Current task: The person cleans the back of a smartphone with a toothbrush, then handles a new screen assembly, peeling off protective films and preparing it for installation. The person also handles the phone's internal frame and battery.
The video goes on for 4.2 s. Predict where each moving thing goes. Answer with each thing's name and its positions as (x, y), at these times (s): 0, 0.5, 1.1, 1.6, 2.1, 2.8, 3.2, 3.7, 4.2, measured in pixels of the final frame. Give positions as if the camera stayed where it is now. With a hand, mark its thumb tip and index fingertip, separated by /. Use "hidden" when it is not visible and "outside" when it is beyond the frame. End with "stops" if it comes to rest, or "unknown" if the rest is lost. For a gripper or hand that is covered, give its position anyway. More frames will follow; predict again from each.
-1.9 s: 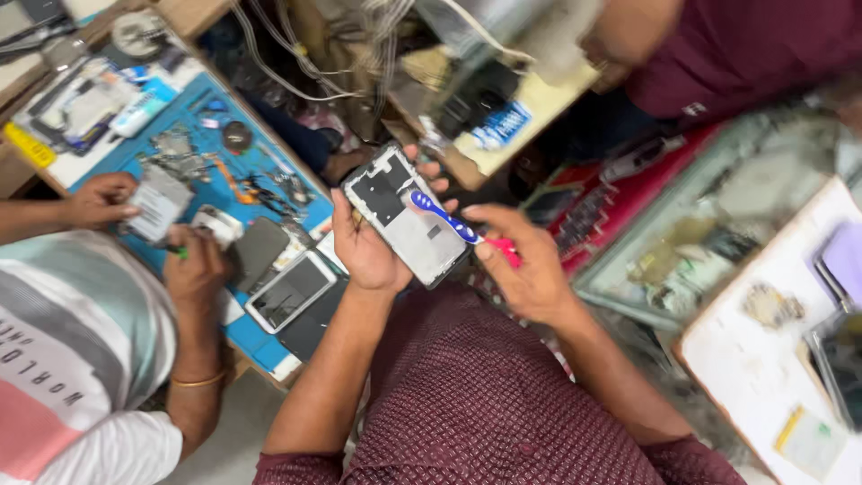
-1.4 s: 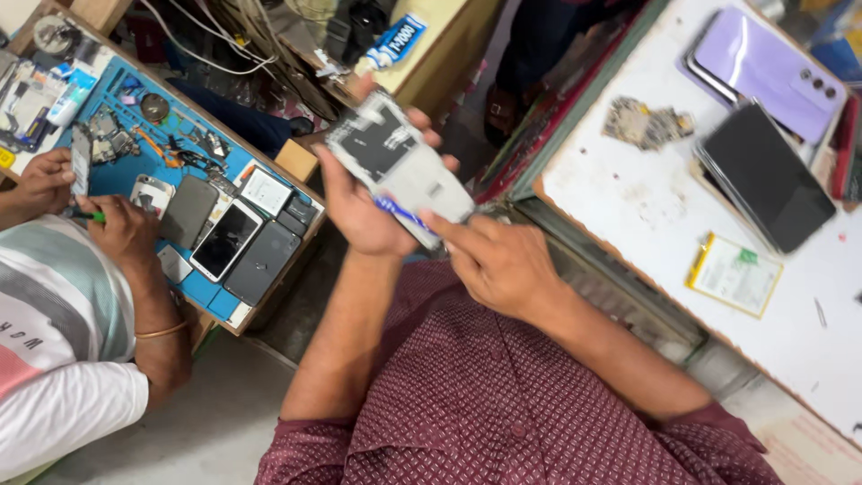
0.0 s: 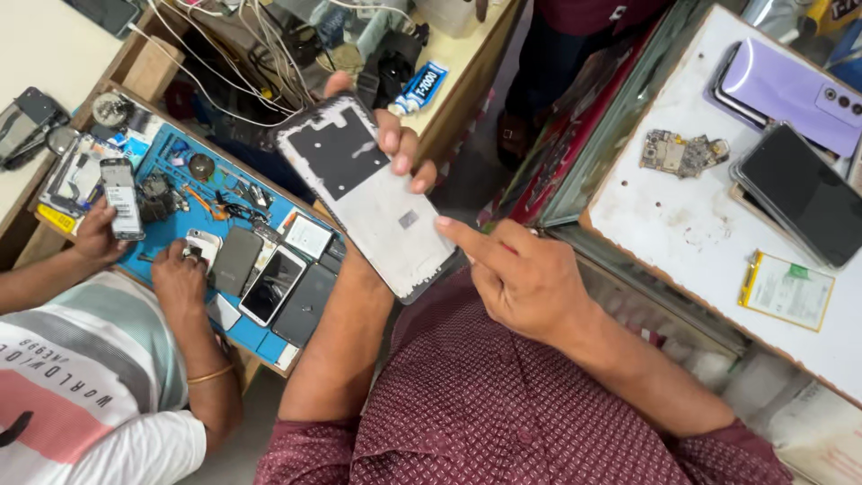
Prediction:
silver and black phone frame: (366, 197) (387, 168) (425, 153) (445, 172) (419, 154) (384, 144) (400, 131) (430, 162) (432, 168)
blue and pink toothbrush: (503, 240) (507, 242) (422, 196) (495, 134) (466, 159) (478, 215) (446, 239) (458, 164) (514, 290)
left hand: (306, 129)/(339, 62) (281, 128)/(340, 58) (326, 126)/(382, 58) (432, 155)/(421, 75) (407, 142)/(390, 57) (367, 131)/(337, 53) (380, 119)/(343, 31) (341, 130)/(406, 62) (342, 128)/(405, 71)
right hand: (480, 248)/(451, 217) (504, 259)/(494, 212) (461, 237)/(434, 191) (517, 179)/(507, 133) (502, 209)/(486, 168) (501, 254)/(482, 220) (497, 257)/(475, 227) (484, 196)/(463, 149) (524, 305)/(489, 276)

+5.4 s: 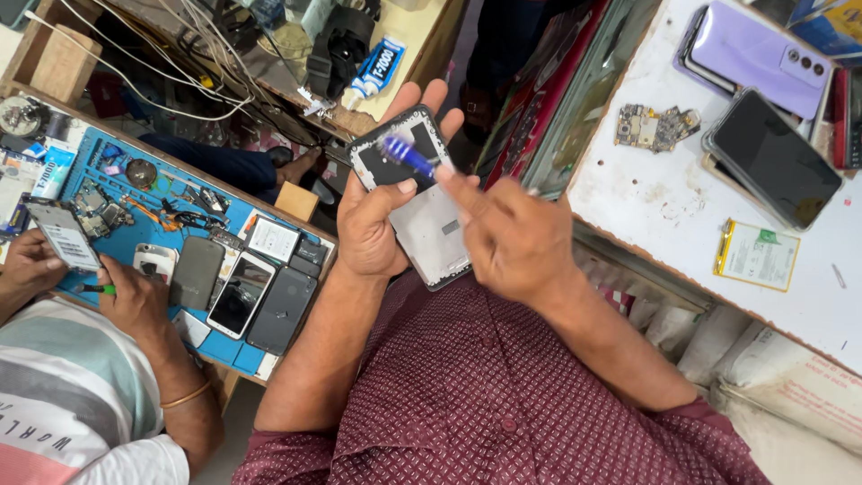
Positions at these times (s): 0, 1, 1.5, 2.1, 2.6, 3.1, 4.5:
silver and black phone frame: (415, 199) (391, 144) (692, 326) (805, 216) outside (769, 162) (755, 162)
blue and pink toothbrush: (428, 168) (404, 198) (698, 280) (856, 316) outside stops
left hand: (415, 190)/(413, 86) (371, 138)/(373, 54) (741, 310)/(742, 312) outside outside (836, 141)/(822, 142) outside
right hand: (475, 210)/(450, 176) (454, 253)/(433, 217) (720, 319)/(730, 286) (842, 342)/outside outside outside (808, 323)/outside

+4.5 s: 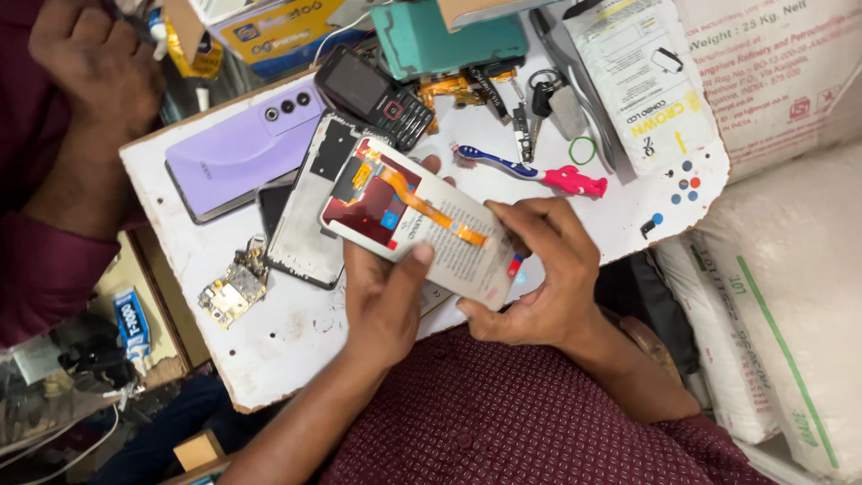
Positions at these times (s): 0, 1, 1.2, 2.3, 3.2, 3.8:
new screen assembly with orange flex cable: (423, 222) (451, 293) (475, 303) (434, 307) (427, 289) (425, 299)
red protective film: (366, 209) (429, 233) (456, 243) (410, 269) (404, 250) (402, 251)
left hand: (434, 243)/(394, 164) (360, 226)/(439, 174) (392, 228)/(469, 191) (403, 251)/(414, 210) (419, 284)/(416, 186) (395, 283)/(420, 188)
right hand: (464, 297)/(499, 204) (465, 186)/(469, 173) (463, 109)/(471, 108) (540, 315)/(530, 271) (494, 308)/(492, 305) (470, 277)/(464, 282)

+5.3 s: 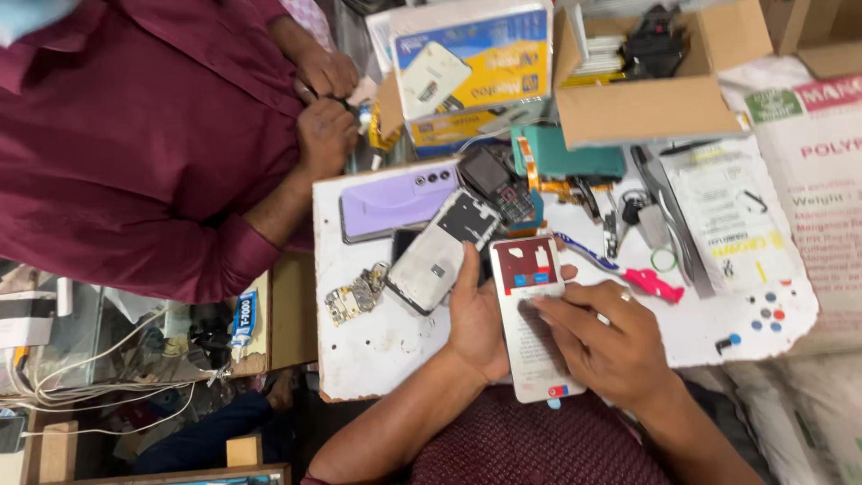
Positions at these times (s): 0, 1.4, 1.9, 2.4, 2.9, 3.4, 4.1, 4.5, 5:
new screen assembly with orange flex cable: (536, 319) (524, 310) (525, 312) (524, 313) (525, 313) (524, 314) (528, 315) (525, 308) (490, 270)
red protective film: (525, 265) (517, 266) (519, 267) (518, 268) (520, 269) (519, 268) (522, 270) (516, 263) (451, 239)
left hand: (460, 247)/(555, 247) (475, 247)/(540, 240) (477, 250)/(545, 244) (477, 250)/(550, 252) (479, 251)/(545, 252) (480, 251)/(549, 252) (483, 247)/(553, 248) (475, 248)/(545, 250) (398, 251)/(469, 201)
right hand: (551, 317)/(544, 300) (538, 323)/(516, 295) (534, 321)/(516, 293) (536, 321)/(520, 293) (531, 320)/(520, 293) (540, 323)/(526, 294) (541, 327)/(524, 294) (541, 320)/(523, 293) (521, 346)/(514, 318)

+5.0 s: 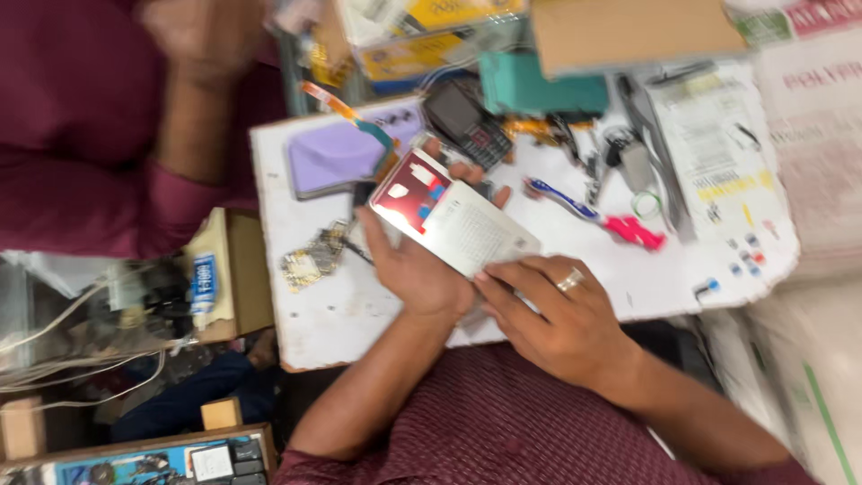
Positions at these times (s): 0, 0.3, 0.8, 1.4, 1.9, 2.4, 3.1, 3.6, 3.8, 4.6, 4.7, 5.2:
new screen assembly with orange flex cable: (455, 222) (456, 212) (462, 209) (518, 211) (510, 235) (502, 206) (497, 195) (475, 202) (466, 198) (472, 219) stops
red protective film: (411, 190) (406, 188) (403, 201) (460, 218) (449, 250) (453, 224) (452, 213) (426, 215) (414, 231) (422, 254) stops
left hand: (351, 206)/(429, 145) (362, 209)/(417, 146) (442, 224)/(400, 143) (505, 306)/(447, 171) (516, 291)/(461, 197) (516, 257)/(454, 178) (510, 249)/(441, 168) (486, 259)/(423, 170) (485, 263)/(411, 189) (489, 272)/(426, 207) stops
right hand: (490, 303)/(483, 274) (511, 283)/(506, 280) (577, 236)/(563, 227) (615, 220)/(602, 218) (610, 221)/(600, 222) (650, 193)/(638, 192) (585, 220)/(586, 206) (616, 237)/(625, 225) (537, 264)/(545, 257) (485, 274)/(488, 253) stops

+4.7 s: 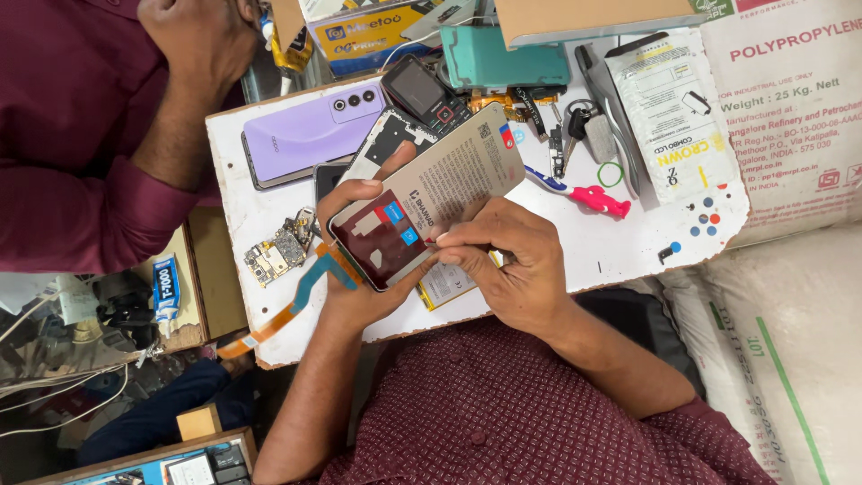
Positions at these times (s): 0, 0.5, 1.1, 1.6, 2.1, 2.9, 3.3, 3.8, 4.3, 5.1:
new screen assembly with orange flex cable: (427, 198) (426, 203) (426, 208) (433, 207) (435, 213) (384, 260) (345, 275) (456, 286) (457, 300) (461, 298)
red protective film: (380, 238) (381, 242) (389, 249) (400, 254) (407, 247) (536, 166) (510, 221) (505, 231) stops
left hand: (448, 252)/(377, 185) (448, 256)/(379, 188) (449, 256)/(386, 195) (453, 258)/(401, 203) (457, 265)/(398, 201) (368, 309)/(347, 189) (294, 260)/(355, 206) (457, 290)/(473, 264) (449, 270)/(432, 204) (473, 230)/(454, 178)
right hand: (441, 256)/(443, 234) (444, 255)/(447, 235) (446, 258)/(450, 240) (447, 256)/(455, 246) (438, 260)/(455, 247) (591, 199)/(598, 190) (557, 248)/(551, 241) (541, 233)/(543, 207) (490, 301)/(491, 225) (479, 204)/(477, 166)

